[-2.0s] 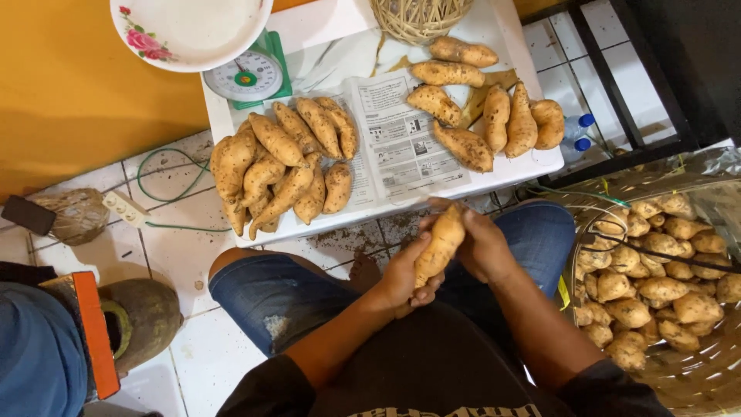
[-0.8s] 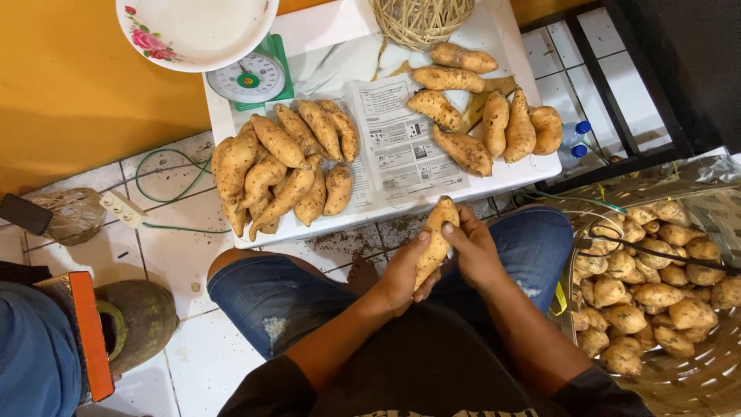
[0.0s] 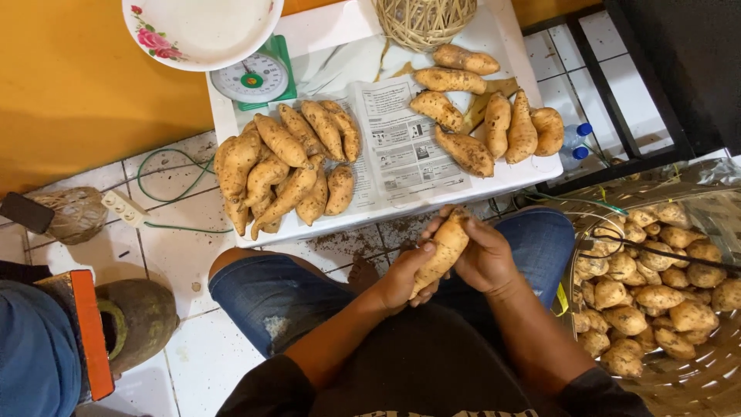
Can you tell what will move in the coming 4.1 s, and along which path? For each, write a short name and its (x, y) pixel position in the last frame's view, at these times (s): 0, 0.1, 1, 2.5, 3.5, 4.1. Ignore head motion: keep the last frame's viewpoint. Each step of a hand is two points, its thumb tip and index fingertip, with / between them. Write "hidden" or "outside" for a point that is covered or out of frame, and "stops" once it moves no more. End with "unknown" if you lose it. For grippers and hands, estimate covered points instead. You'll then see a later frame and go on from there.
tapered orange sweet potato: (441, 251) (443, 253) (447, 254) (444, 286) (450, 248) (424, 233)
left hand: (427, 242)/(440, 274) (430, 242)/(446, 267) (429, 241)/(446, 255) (452, 249)/(421, 272) (371, 170)/(389, 210) (438, 249)/(428, 226)
right hand: (469, 219)/(442, 210) (468, 210)/(446, 214) (476, 198)/(454, 219) (463, 329)/(455, 308) (449, 292)/(442, 265) (420, 276)/(433, 253)

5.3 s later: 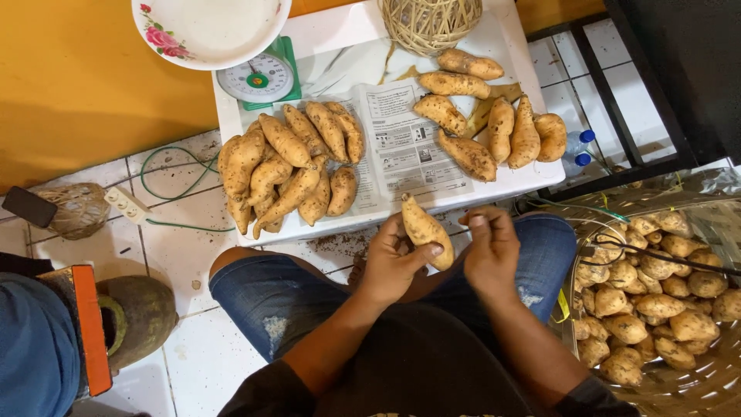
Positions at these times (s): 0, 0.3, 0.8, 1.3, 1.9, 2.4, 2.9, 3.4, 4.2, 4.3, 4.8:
tapered orange sweet potato: (426, 233) (424, 234) (428, 235) (432, 242) (441, 258) (446, 240) (445, 248) (436, 236) (419, 233) (418, 236) (419, 267)
left hand: (441, 250)/(423, 218) (415, 235)/(413, 205) (427, 249)/(421, 213) (435, 257)/(429, 215) (439, 263)/(443, 239) (428, 238)/(443, 243) (420, 233)/(442, 253) (419, 227)/(427, 246) (404, 191)/(405, 215) (396, 187)/(405, 217) (435, 229)/(415, 252)
right hand: (479, 215)/(468, 220) (456, 243)/(467, 262) (446, 237)/(447, 228) (432, 244)/(435, 210) (484, 199)/(440, 216) (471, 200)/(464, 198) (467, 205)/(466, 209) (475, 192)/(474, 177) (416, 236)/(428, 217) (417, 249)/(429, 230) (428, 315)/(415, 293)

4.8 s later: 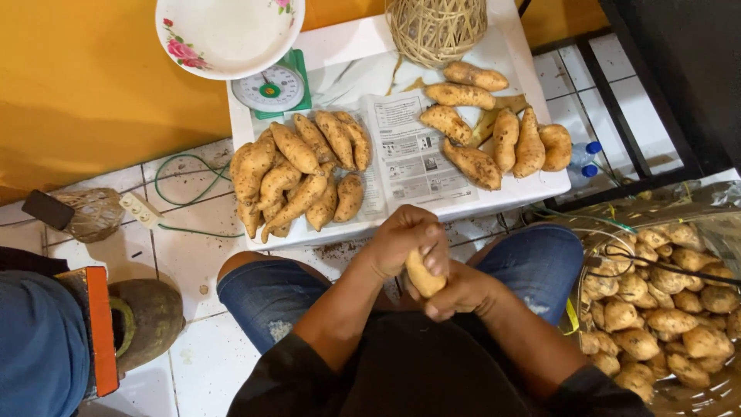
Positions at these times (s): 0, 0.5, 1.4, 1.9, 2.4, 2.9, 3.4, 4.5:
tapered orange sweet potato: (424, 270) (432, 240) (434, 247) (418, 242) (438, 254) (451, 255) (448, 242) (450, 248)
left hand: (439, 231)/(420, 254) (439, 204)/(435, 222) (451, 210)/(441, 226) (442, 245)/(432, 230) (451, 267)/(456, 247) (456, 285)/(458, 269) (454, 268)/(439, 244) (457, 288)/(449, 274)
right hand: (432, 318)/(419, 296) (418, 260)/(434, 237) (420, 274)/(442, 246) (461, 256)/(448, 245) (429, 238)/(425, 217) (455, 210)/(460, 217) (446, 192)/(456, 223) (451, 225)/(453, 225)

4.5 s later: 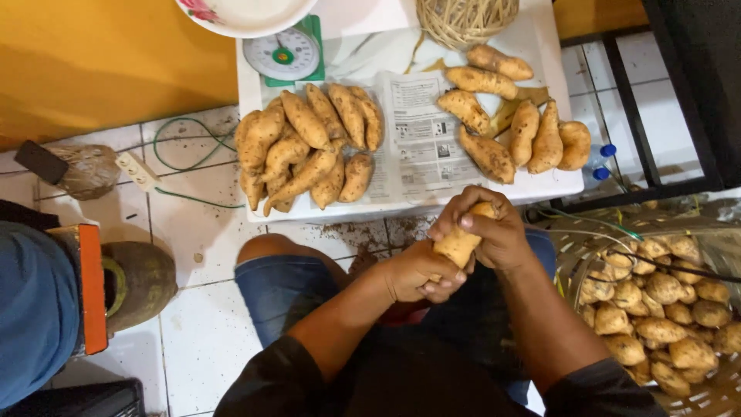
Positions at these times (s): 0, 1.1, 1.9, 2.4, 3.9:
tapered orange sweet potato: (460, 241) (423, 269) (411, 259) (409, 268) (398, 260)
left hand: (463, 281)/(456, 267) (433, 294)/(421, 257) (421, 290)/(417, 279) (417, 295)/(410, 268) (424, 277)/(409, 259)
right hand: (463, 217)/(464, 218) (431, 227)/(431, 244) (431, 239)/(418, 201) (389, 250)/(399, 249) (372, 247)/(377, 240)

